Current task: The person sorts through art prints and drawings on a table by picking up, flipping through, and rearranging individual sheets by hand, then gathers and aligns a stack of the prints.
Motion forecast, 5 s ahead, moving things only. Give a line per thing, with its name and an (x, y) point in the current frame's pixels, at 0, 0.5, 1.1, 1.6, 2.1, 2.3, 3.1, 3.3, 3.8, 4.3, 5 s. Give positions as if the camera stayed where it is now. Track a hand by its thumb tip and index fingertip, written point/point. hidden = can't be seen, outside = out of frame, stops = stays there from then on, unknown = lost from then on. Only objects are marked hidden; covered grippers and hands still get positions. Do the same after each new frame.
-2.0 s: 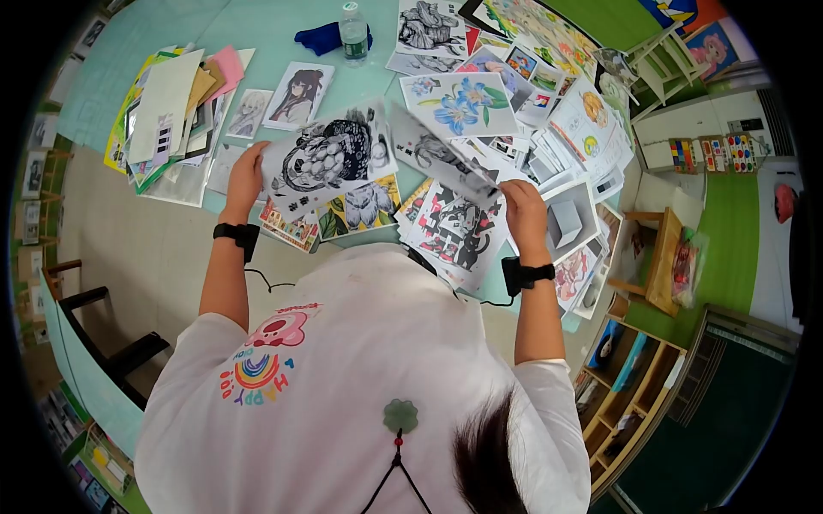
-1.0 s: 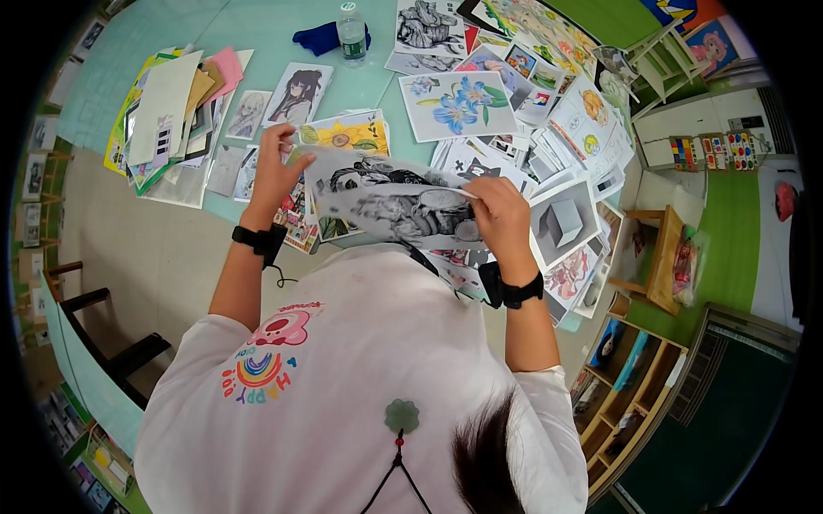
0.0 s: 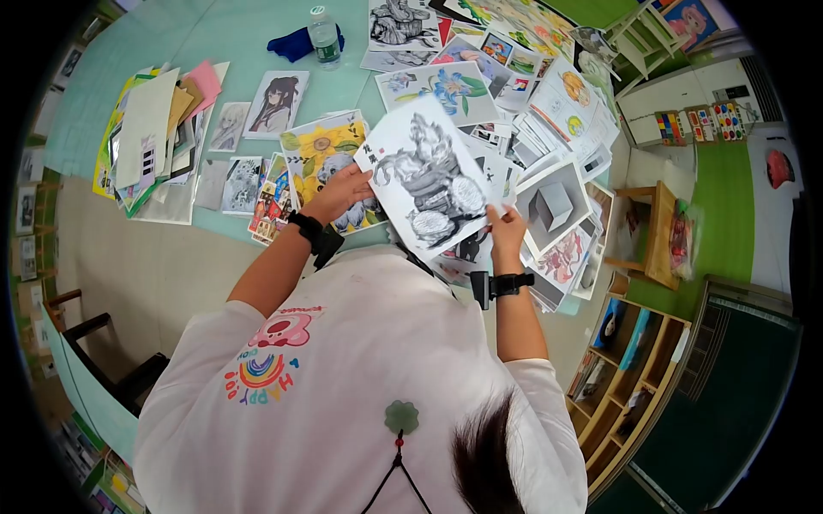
black-and-white fruit basket drawing: (432, 157) (458, 171) (415, 170) (415, 170) (481, 182) hidden hidden hidden hidden hidden (345, 56)
black-and-white dragon fruit drawing: (427, 177) (424, 207) (439, 225) (438, 241) (436, 215) (436, 213) (419, 91) (390, 87) (372, 87) stops
puppy with sunflowers print: (331, 167) (331, 167) (331, 167) (331, 167) (331, 167) (331, 167) (337, 178) (337, 174) (322, 171) (340, 161) (420, 102)
four-panel puppy and sunflower sheets: hidden hidden hidden hidden hidden hidden hidden hidden hidden (279, 198) (325, 210)
left hand: (370, 171)/(378, 169) (393, 181)/(396, 178) (391, 200)/(389, 198) (386, 200)/(388, 196) (403, 176)/(393, 166) (399, 178)/(396, 169) (303, 198)/(287, 186) (311, 196)/(307, 188) (288, 187)/(288, 188) (263, 209)/(266, 206) (287, 223)/(289, 223)
right hand: (489, 207)/(494, 206) (476, 243)/(480, 240) (487, 263)/(491, 263) (490, 266)/(495, 257) (476, 264)/(481, 257) (478, 262)/(480, 257) (443, 148)/(443, 146) (412, 130)/(412, 129) (358, 183)/(364, 186) (402, 179)/(406, 181) (489, 136)/(481, 132)

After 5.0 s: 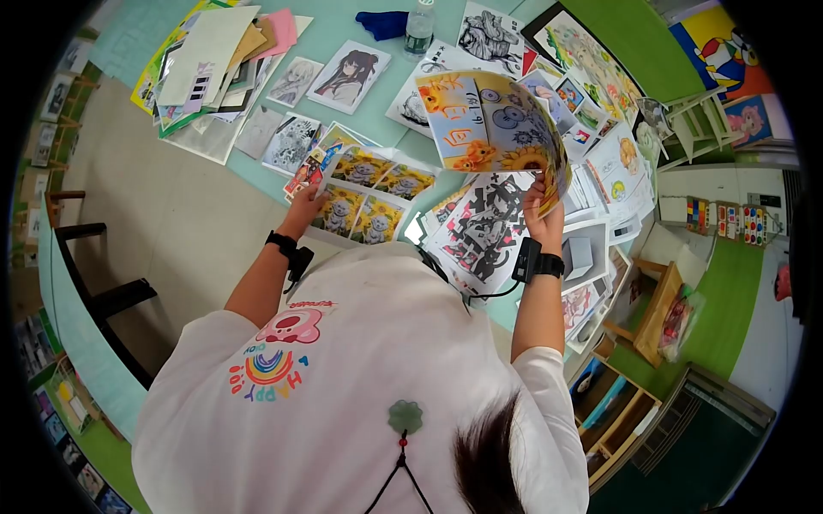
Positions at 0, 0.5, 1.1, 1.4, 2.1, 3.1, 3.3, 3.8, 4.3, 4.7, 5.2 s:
puppy with sunflowers print: (499, 126) (407, 165) (393, 183) (410, 201) (439, 202) (433, 169) (423, 157) (398, 142) (420, 167) (412, 185) (430, 181)
four-panel puppy and sunflower sheets: (369, 195) (375, 228) hidden hidden hidden hidden hidden hidden hidden hidden hidden
small stack of colorful house prints: (312, 170) (312, 170) (312, 170) (312, 170) (312, 170) (312, 170) (312, 170) (325, 173) (339, 176) stops
left hand: (328, 196)/(329, 196) (355, 199)/(357, 191) (348, 174)/(350, 162) (358, 175)/(373, 170) (412, 176)/(413, 163) (397, 131)/(399, 124) (386, 128)/(387, 120) (365, 119)/(364, 116) (323, 171)/(309, 155) (310, 199)/(293, 185) (310, 185)/(296, 170)
right hand: (551, 180)/(545, 173) (444, 210)/(445, 213) (456, 214)/(464, 204) (456, 193)/(471, 163) (449, 194)/(451, 178) (486, 158)/(485, 155) (476, 149)/(480, 146) (444, 157)/(440, 161) (454, 191)/(455, 195) (435, 213)/(439, 211) (456, 212)/(460, 201)

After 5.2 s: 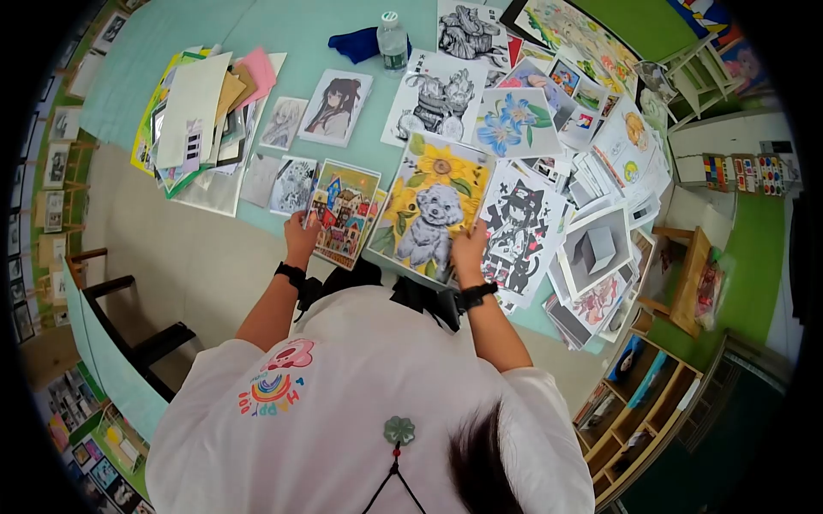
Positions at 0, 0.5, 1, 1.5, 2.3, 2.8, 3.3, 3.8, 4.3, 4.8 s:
puppy with sunflowers print: (432, 208) (358, 155) (288, 107) (260, 106) (242, 114) (257, 107) (259, 107) (255, 102) (288, 112) (294, 139)
clear plastic water bottle: (392, 42) (392, 42) (392, 42) (369, 30) (282, 9) stops
dark blue cloth: (356, 45) (356, 45) (356, 45) (356, 45) (356, 45) (358, 41) (334, 16) (315, 13) stops
left hand: (320, 224)/(303, 212) (313, 165)/(319, 151) (256, 131)/(257, 120) (234, 133)/(235, 125) (219, 142)/(219, 137) (232, 133)/(232, 127) (235, 131)/(235, 126) (231, 127)/(232, 121) (257, 132)/(259, 123) (259, 158)/(260, 147)
right hand: (466, 230)/(469, 218) (392, 178)/(396, 164) (370, 64)/(406, 47) (353, 33)/(375, 16) (267, 15)/outside (362, 42)/(382, 21) (332, 1)/outside (339, 27)/(348, 24) (391, 114)/(406, 110) (438, 152)/(459, 157)

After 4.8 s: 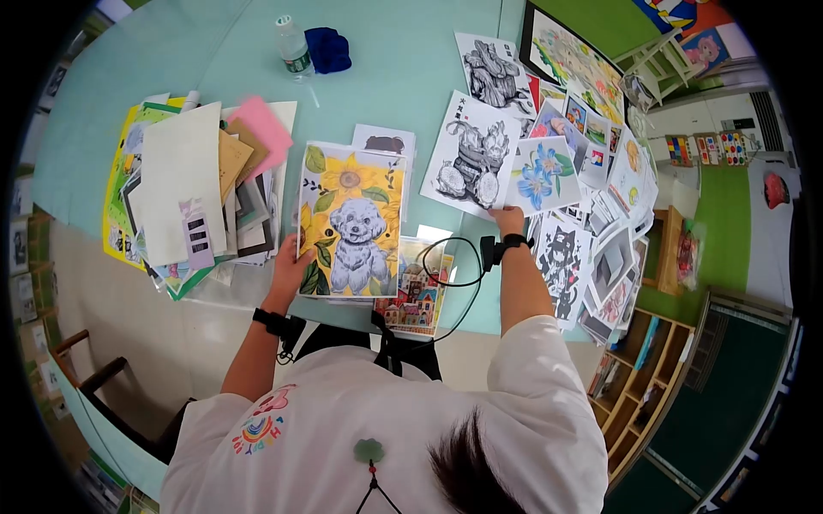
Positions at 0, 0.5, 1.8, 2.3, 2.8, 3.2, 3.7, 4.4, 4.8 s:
black-and-white fruit basket drawing: hidden (416, 128) (413, 138) (430, 109) (418, 207) stops
black-and-white dragon fruit drawing: (472, 157) (466, 162) (460, 162) (458, 173) (474, 148) stops
puppy with sunflowers print: (351, 222) (363, 223) (363, 218) (375, 213) (389, 208) (396, 173) (371, 87) stops
left hand: (312, 251)/(307, 235) (331, 258)/(324, 245) (332, 251)/(323, 239) (342, 249)/(329, 233) (346, 241)/(339, 225) (350, 215)/(348, 201) (328, 135)/(325, 129) (383, 165)/(380, 145) (426, 177)/(428, 146)
right hand: (486, 209)/(502, 210) (480, 222)/(482, 220) (479, 221)/(480, 219) (473, 229)/(486, 227) (449, 236)/(448, 235) (438, 231)/(434, 228) (412, 135)/(409, 124) (522, 219)/(531, 227) (535, 208)/(541, 211)

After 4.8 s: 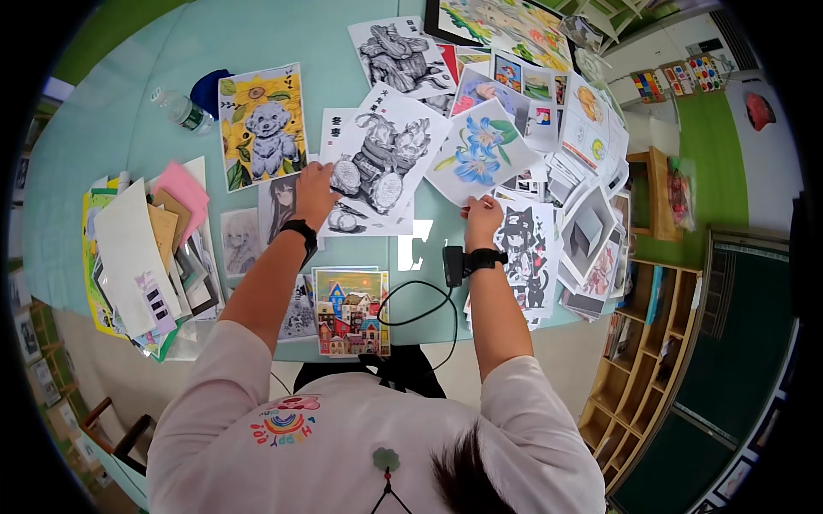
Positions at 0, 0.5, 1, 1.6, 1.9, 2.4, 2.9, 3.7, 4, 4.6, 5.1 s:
black-and-white dragon fruit drawing: (385, 152) (384, 152) (365, 156) (370, 167) stops
blue flower print: (481, 152) (527, 160) (514, 160) (506, 160) stops
print stack topped by cat-girl drawing: (521, 257) (521, 257) (521, 257) (521, 257) (512, 264) (517, 277) (524, 279) (564, 309) (549, 334) (568, 353) (569, 348)
left hand: (336, 197)/(329, 164) (340, 200)/(338, 167) (365, 235)/(350, 199) (352, 227)/(352, 206) (419, 256)/(420, 237) (480, 296)/(463, 271) (503, 297)/(500, 282) (509, 327)/(505, 301) (510, 337)/(498, 300) (517, 345)/(520, 318) (512, 339)/(517, 321)
right hand: (470, 196)/(479, 197) (544, 207)/(551, 206) (539, 207)/(545, 203) (519, 214)/(531, 213) (536, 248)/(550, 246) (532, 288)/(539, 283) (536, 289)/(532, 279) (555, 328)/(559, 307) (550, 345)/(560, 318) (573, 359)/(600, 320) (602, 344)/(594, 333)

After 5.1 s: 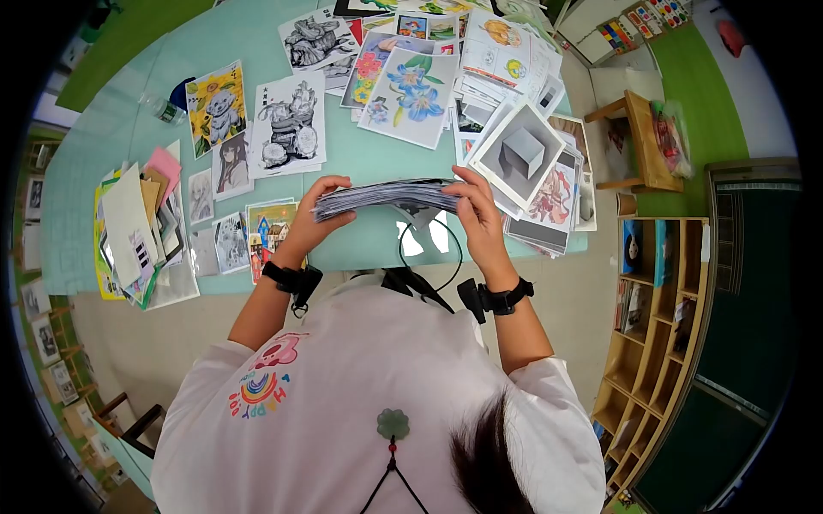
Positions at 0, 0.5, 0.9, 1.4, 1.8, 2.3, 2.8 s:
left hand: (354, 214)/(350, 190) (349, 207)/(347, 195) (346, 209)/(344, 196) (349, 210)/(349, 197) (345, 205)/(344, 191) (350, 195)/(346, 179) (360, 193)/(357, 180)
right hand: (454, 203)/(446, 194) (426, 222)/(434, 192) (440, 221)/(471, 165) (447, 180)/(447, 162) (442, 231)/(438, 187) (425, 209)/(428, 188) (439, 201)/(433, 186)

